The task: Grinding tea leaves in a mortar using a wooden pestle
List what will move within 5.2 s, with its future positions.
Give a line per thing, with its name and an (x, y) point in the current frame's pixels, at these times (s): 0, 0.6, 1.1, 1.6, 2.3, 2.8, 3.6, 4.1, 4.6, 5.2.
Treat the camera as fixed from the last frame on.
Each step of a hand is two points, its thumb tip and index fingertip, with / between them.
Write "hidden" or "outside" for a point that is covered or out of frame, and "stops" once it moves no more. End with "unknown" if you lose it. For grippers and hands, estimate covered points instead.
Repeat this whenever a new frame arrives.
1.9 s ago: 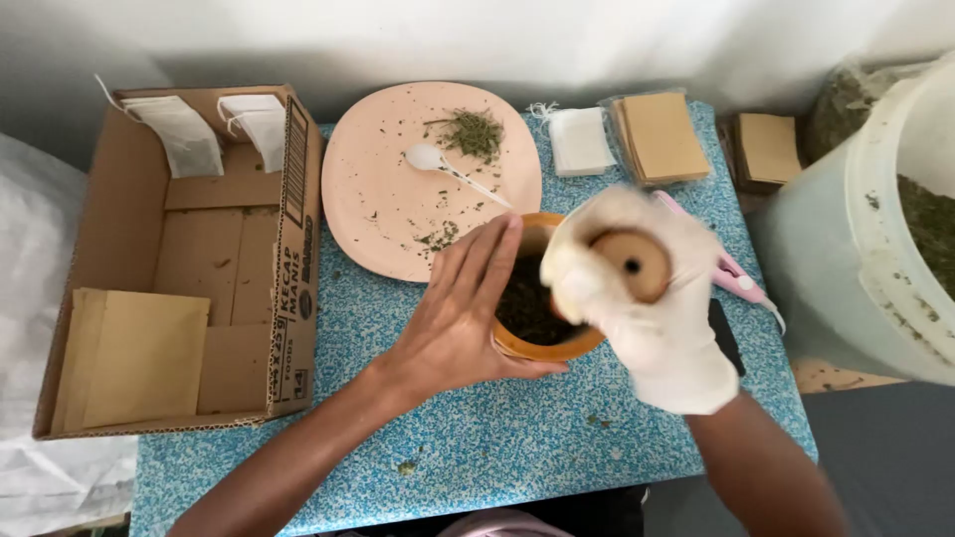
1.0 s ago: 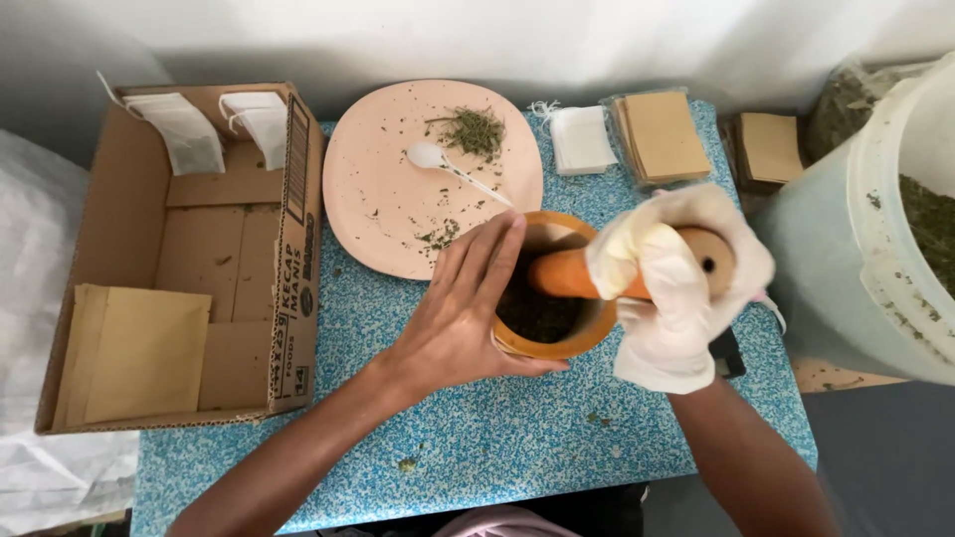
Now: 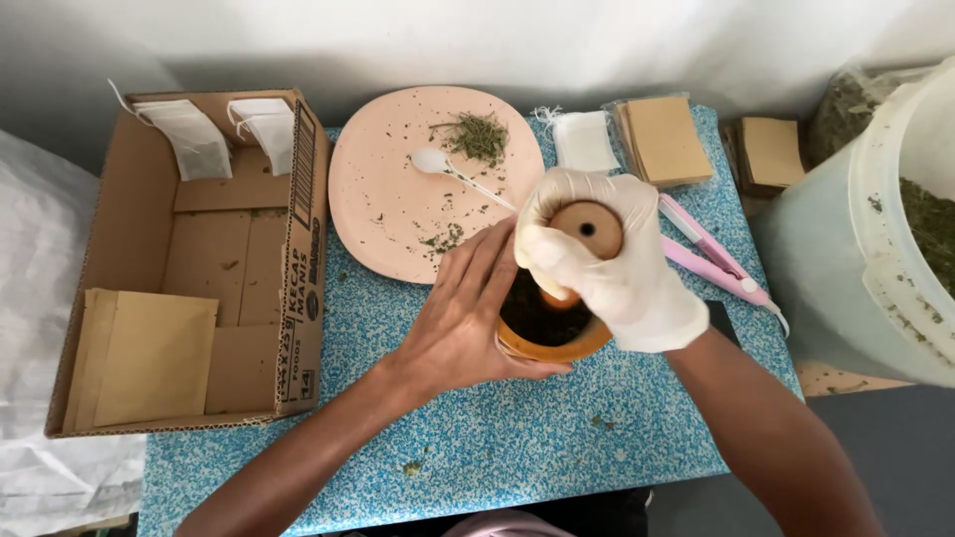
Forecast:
wooden pestle: (576, 257) (599, 254) (609, 297) (602, 244) (596, 237) (620, 259) (573, 256) (564, 264) (605, 253) (632, 264)
right hand: (519, 229)/(532, 255) (573, 211)/(573, 241) (583, 276)/(587, 276) (676, 149)/(644, 190) (616, 163)/(603, 193) (630, 188)/(623, 224) (522, 231)/(541, 259) (485, 249)/(510, 277) (613, 201)/(602, 223) (706, 200)/(669, 238)

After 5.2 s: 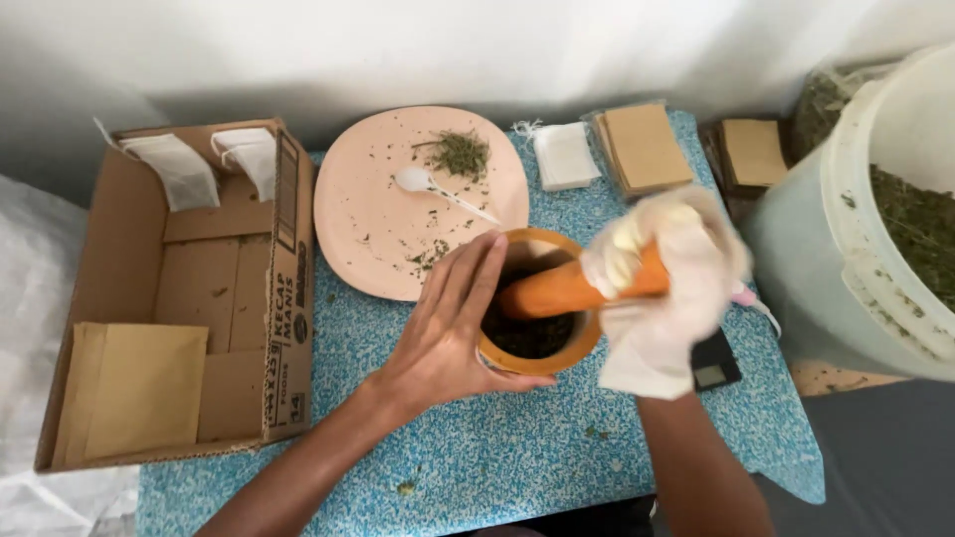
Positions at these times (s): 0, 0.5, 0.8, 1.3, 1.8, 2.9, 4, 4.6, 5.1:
wooden pestle: (600, 279) (581, 261) (575, 254) (562, 247) (540, 271) (556, 271) (594, 263) (611, 287) (584, 282)
right hand: (664, 214)/(635, 252) (637, 192)/(606, 225) (630, 176)/(614, 202) (586, 167)/(575, 204) (514, 209)/(538, 248) (516, 225)/(529, 244) (635, 195)/(612, 228) (596, 237)/(585, 262) (565, 231)/(565, 252)

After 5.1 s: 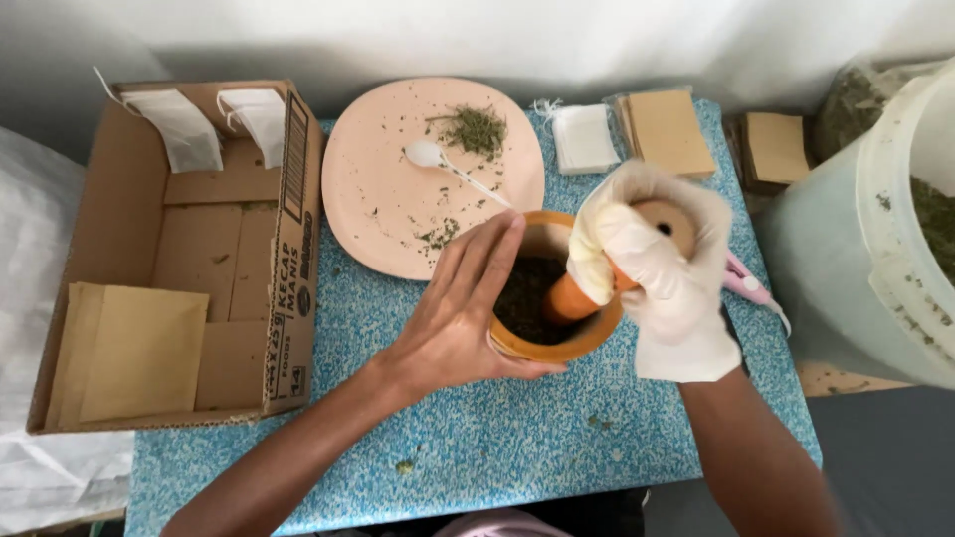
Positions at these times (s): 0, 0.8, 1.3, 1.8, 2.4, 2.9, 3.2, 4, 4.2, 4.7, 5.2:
wooden pestle: (615, 265) (636, 260) (594, 283) (579, 278) (590, 283) (582, 263) (611, 254) (593, 259) (612, 270) (606, 258) (614, 269)
left hand: (559, 377)/(517, 226) (559, 375)/(512, 223) (562, 376)/(513, 226) (581, 373)/(505, 229) (541, 383)/(512, 213) (544, 382)/(524, 219) (574, 373)/(509, 232) (552, 383)/(536, 217) (555, 380)/(527, 229) (549, 391)/(539, 225) (554, 387)/(538, 220)
right hand: (599, 210)/(594, 233) (653, 229)/(626, 230) (560, 260)/(557, 269) (559, 228)/(567, 254) (557, 251)/(562, 260) (571, 211)/(580, 233) (629, 200)/(623, 223) (578, 223)/(591, 233) (611, 224)/(614, 212) (603, 208)/(605, 214) (590, 232)/(591, 239)

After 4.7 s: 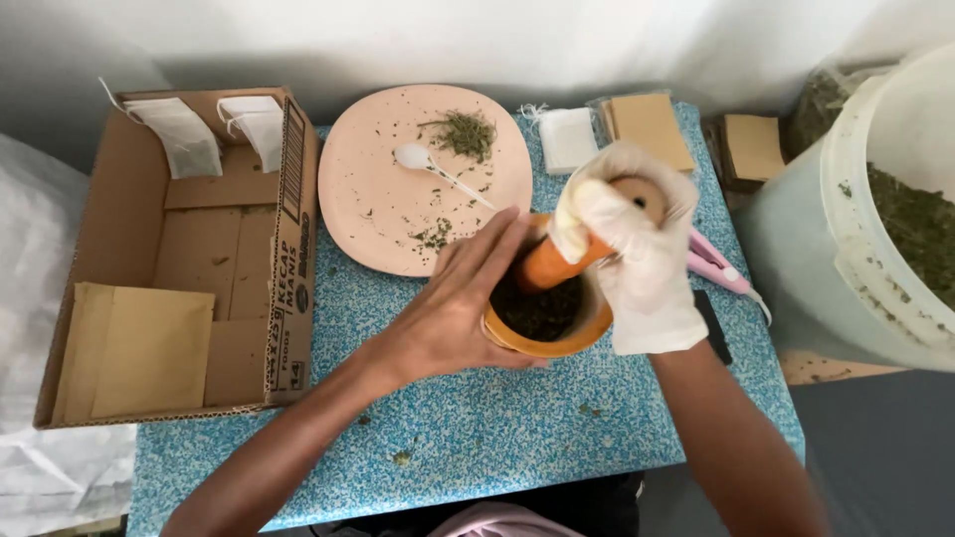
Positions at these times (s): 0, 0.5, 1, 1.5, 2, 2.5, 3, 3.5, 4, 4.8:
wooden pestle: (582, 239) (589, 249) (620, 242) (609, 240) (574, 243) (566, 246) (609, 239) (578, 248) (548, 227) (561, 241)
right hand: (577, 192)/(579, 198) (566, 215)/(567, 223) (601, 208)/(601, 194) (577, 199)/(572, 195) (586, 160)/(578, 195) (557, 193)/(556, 217) (592, 189)/(589, 216) (592, 190)/(585, 226) (553, 143)/(546, 182) (512, 192)/(530, 217)

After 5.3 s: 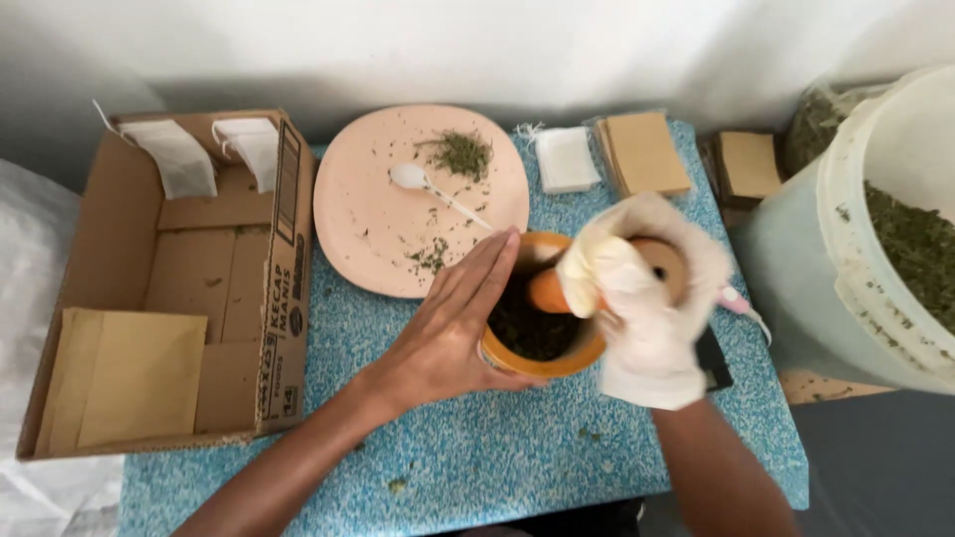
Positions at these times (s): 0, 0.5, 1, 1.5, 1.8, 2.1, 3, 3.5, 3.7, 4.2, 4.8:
wooden pestle: (606, 283) (556, 272) (606, 303) (575, 298) (603, 275) (581, 254) (592, 270) (581, 301) (624, 288) (626, 273) (592, 279)
left hand: (541, 393)/(514, 240) (543, 392)/(512, 240) (544, 391)/(516, 244) (541, 396)/(516, 240) (539, 396)/(515, 241) (540, 395)/(513, 241) (565, 400)/(512, 251) (544, 397)/(524, 247) (554, 384)/(519, 248) (540, 382)/(521, 239) (541, 380)/(521, 238)
right hand: (592, 244)/(583, 254) (540, 213)/(543, 228) (608, 268)/(588, 273) (561, 260)/(559, 283) (571, 247)/(571, 269) (570, 197)/(565, 222) (597, 210)/(578, 241) (544, 261)/(557, 304) (591, 243)/(596, 274) (614, 206)/(610, 241) (607, 206)/(603, 235)

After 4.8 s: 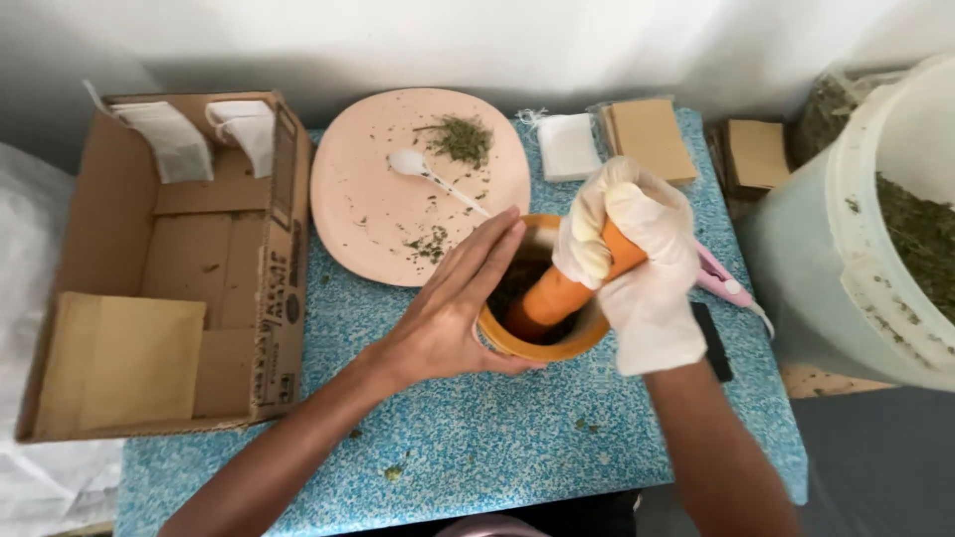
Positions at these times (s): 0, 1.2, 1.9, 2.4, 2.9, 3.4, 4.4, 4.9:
wooden pestle: (589, 270) (624, 250) (594, 269) (594, 255) (560, 255) (577, 264) (593, 244) (609, 249)
right hand: (606, 195)/(602, 225) (677, 176)/(658, 208) (566, 239)/(578, 240) (557, 219)/(560, 239) (511, 225)/(517, 228) (544, 219)/(547, 227) (656, 155)/(610, 193) (667, 162)/(637, 204)

